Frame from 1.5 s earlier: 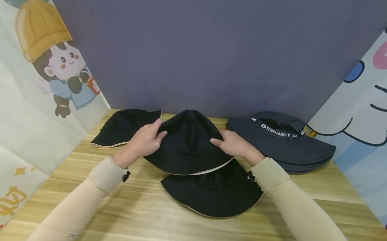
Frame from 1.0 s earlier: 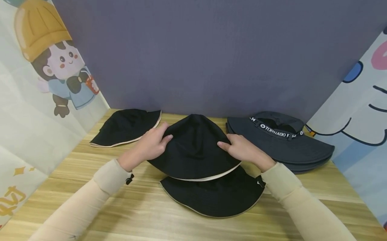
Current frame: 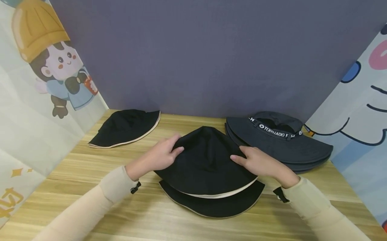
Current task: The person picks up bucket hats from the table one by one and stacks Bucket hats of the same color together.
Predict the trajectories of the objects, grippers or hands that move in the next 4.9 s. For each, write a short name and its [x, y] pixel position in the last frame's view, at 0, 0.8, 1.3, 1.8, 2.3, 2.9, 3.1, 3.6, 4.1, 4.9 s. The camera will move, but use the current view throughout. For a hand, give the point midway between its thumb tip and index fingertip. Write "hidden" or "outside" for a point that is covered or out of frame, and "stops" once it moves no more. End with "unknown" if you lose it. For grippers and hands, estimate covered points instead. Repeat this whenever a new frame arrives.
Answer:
black bucket hat with beige trim: [206, 163] [210, 175] [211, 180] [212, 181] [212, 180] [212, 180] [212, 180] [213, 180] [211, 177] [208, 166]
black bucket hat with beige trim: [212, 206] [212, 206] [212, 206] [212, 206] [212, 206] [212, 206] [212, 206] [212, 206] [206, 209] [207, 197]
left hand: [185, 147] [190, 160] [193, 164] [193, 166] [193, 166] [192, 166] [191, 165] [201, 185] [201, 181] [196, 168]
right hand: [235, 154] [236, 166] [239, 175] [238, 176] [239, 176] [240, 175] [243, 175] [231, 189] [229, 186] [224, 176]

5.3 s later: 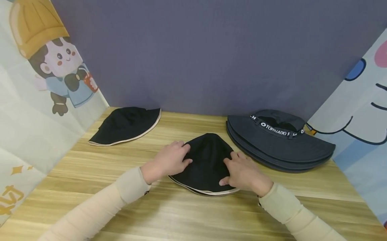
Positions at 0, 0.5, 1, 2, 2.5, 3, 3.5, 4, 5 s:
black bucket hat with beige trim: [126, 125] [126, 125] [126, 125] [126, 125] [129, 123] [129, 124] [131, 126] [133, 128] [148, 129]
left hand: [191, 158] [178, 146] [159, 134] [126, 121] [119, 124] [109, 132] [108, 130] [113, 135] [127, 133]

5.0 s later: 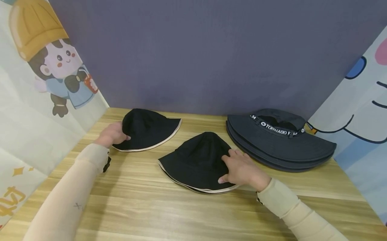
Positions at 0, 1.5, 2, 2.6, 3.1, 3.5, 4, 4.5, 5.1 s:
black bucket hat with beige trim: [147, 130] [157, 128] [158, 127] [163, 124] [164, 123] [165, 121] [165, 122] [165, 116] [170, 108]
left hand: [126, 133] [136, 128] [137, 126] [140, 126] [140, 127] [140, 127] [139, 127] [140, 121] [145, 116]
right hand: [223, 171] [212, 140] [204, 126] [199, 124] [197, 122] [195, 121] [194, 121] [196, 117] [201, 109]

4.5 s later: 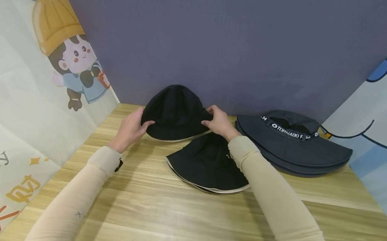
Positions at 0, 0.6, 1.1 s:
black bucket hat with beige trim: [176, 114] [182, 106] [190, 105]
left hand: [150, 118] [156, 113] [163, 110]
right hand: [206, 116] [211, 109] [222, 110]

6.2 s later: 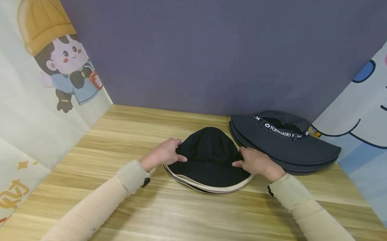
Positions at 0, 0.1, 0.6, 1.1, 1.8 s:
black bucket hat with beige trim: [209, 159] [209, 158] [201, 153] [193, 147] [186, 140]
left hand: [186, 152] [185, 152] [178, 148] [170, 142] [162, 137]
right hand: [238, 161] [238, 161] [230, 155] [220, 149] [213, 143]

